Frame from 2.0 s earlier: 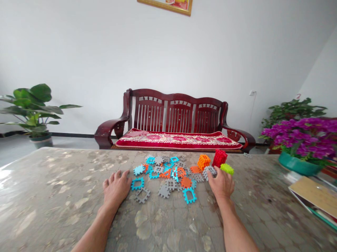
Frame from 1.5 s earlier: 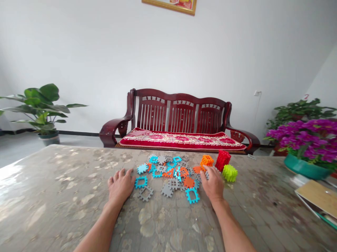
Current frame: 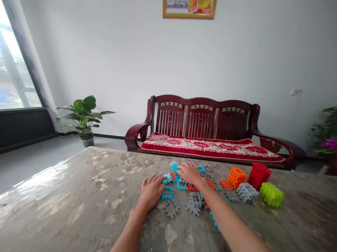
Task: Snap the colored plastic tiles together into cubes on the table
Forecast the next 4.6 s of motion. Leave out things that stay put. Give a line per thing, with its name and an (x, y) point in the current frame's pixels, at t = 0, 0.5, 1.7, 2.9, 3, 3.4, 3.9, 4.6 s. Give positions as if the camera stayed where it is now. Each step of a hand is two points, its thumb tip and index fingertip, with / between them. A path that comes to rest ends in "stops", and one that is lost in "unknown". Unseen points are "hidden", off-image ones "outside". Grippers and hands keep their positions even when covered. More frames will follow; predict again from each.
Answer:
solid gray tile: hidden (174, 164) (213, 188) (224, 182) (231, 179) (250, 183) (247, 186) (249, 188)
right hand: (179, 171)/(177, 169) (174, 163)/(175, 162) (217, 186)/(214, 180) (225, 187)/(226, 178) (232, 184)/(234, 176) (250, 186)/(253, 179) (250, 188)/(253, 181) (190, 185)/(183, 175)

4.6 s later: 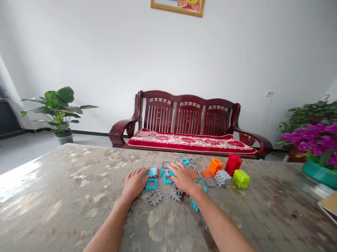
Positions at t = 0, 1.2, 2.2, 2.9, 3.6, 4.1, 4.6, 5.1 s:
gray lattice tile: hidden hidden (187, 179) (225, 170) (225, 173) hidden hidden hidden
solid orange tile: (207, 174) (207, 174) (207, 174) (207, 174) (207, 174) (207, 174) (208, 173) (198, 174)
solid orange tile: (191, 187) (191, 187) (191, 187) (191, 187) (191, 187) (191, 187) (191, 187) (176, 188)
blue frame tile: (194, 204) (194, 204) (194, 204) (194, 204) (194, 204) (194, 204) (194, 204) (182, 200)
solid teal tile: (203, 187) (203, 187) (203, 187) (203, 187) (203, 187) (203, 187) (197, 188) (192, 189)
right hand: (174, 176)/(168, 167) (170, 164)/(165, 161) (189, 182)/(190, 172) (225, 173)/(230, 167) (203, 178)/(201, 171) (179, 188)/(178, 176) (191, 173)/(190, 167) (183, 181)/(185, 174)

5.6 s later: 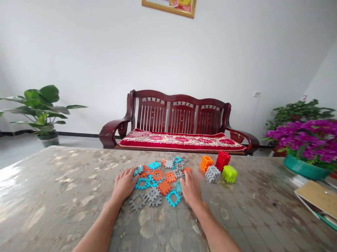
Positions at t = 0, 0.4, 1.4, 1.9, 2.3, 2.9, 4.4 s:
blue frame tile: (174, 198) (174, 198) (168, 192) (166, 191) stops
left hand: (136, 175)/(137, 168) (133, 173)/(135, 168) (133, 173)/(135, 168) (128, 174)/(129, 168) (127, 174)/(129, 168) (128, 172)/(128, 166) (130, 174)/(132, 167)
right hand: (184, 178)/(185, 172) (191, 181)/(188, 172) (167, 194)/(171, 178) (187, 176)/(182, 175) (188, 176)/(181, 176) (187, 176)/(181, 176) (189, 175)/(184, 177)

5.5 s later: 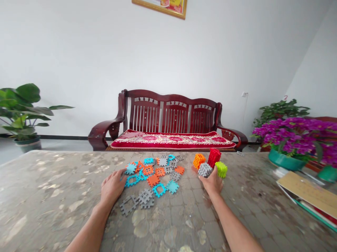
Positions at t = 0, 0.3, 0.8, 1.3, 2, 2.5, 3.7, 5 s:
gray tile cube: (205, 170) (205, 170) (210, 175) (229, 180) stops
right hand: (202, 175)/(216, 166) (202, 174)/(214, 166) (208, 179)/(219, 171) (225, 183)/(239, 177) (234, 183)/(246, 177) (199, 182)/(193, 173) (187, 171)/(181, 164) (198, 169)/(196, 173)

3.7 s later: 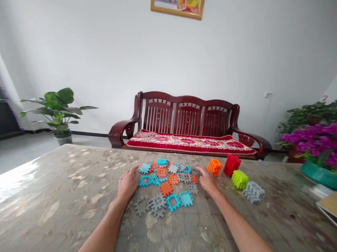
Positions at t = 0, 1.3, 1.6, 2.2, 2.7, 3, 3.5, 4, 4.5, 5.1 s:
gray cutout tile: hidden (215, 185) (220, 185) (227, 188) (227, 188) (227, 188) (227, 188) hidden hidden hidden
gray lattice tile: hidden hidden hidden hidden hidden (202, 181) (201, 180) (205, 176) (217, 182) (218, 182)
left hand: (136, 173)/(138, 167) (137, 174)/(140, 170) (137, 173)/(138, 168) (136, 175)/(137, 168) (133, 175)/(134, 169) (135, 174)/(136, 169) (143, 178)/(142, 170) (144, 174)/(145, 168) (145, 176)/(143, 168) (146, 177)/(145, 171)
right hand: (201, 176)/(194, 168) (213, 176)/(211, 180) (216, 182)/(216, 177) (211, 182)/(210, 175) (203, 179)/(198, 175) (208, 179)/(204, 175) (202, 184)/(203, 175) (206, 181)/(208, 172) (219, 186)/(223, 175) (218, 184)/(222, 177)

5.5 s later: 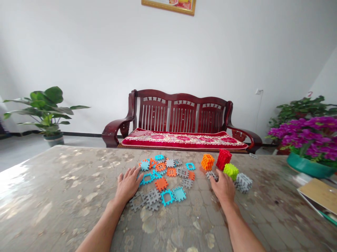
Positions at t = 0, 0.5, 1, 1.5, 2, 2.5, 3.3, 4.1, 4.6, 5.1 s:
gray lattice tile: (183, 172) (183, 172) (183, 172) (212, 173) (213, 174) (213, 176) stops
gray lattice tile: (187, 183) (187, 183) (187, 183) (187, 183) (187, 183) (187, 183) (186, 184) (190, 175) (192, 173) (190, 179)
right hand: (212, 176)/(216, 171) (185, 180)/(184, 167) (186, 177)/(186, 166) (211, 174)/(218, 166) (212, 176)/(219, 169) (214, 180)/(217, 170) (188, 189)/(186, 179) (194, 172)/(192, 176) (198, 170)/(196, 175) (194, 173)/(195, 170)

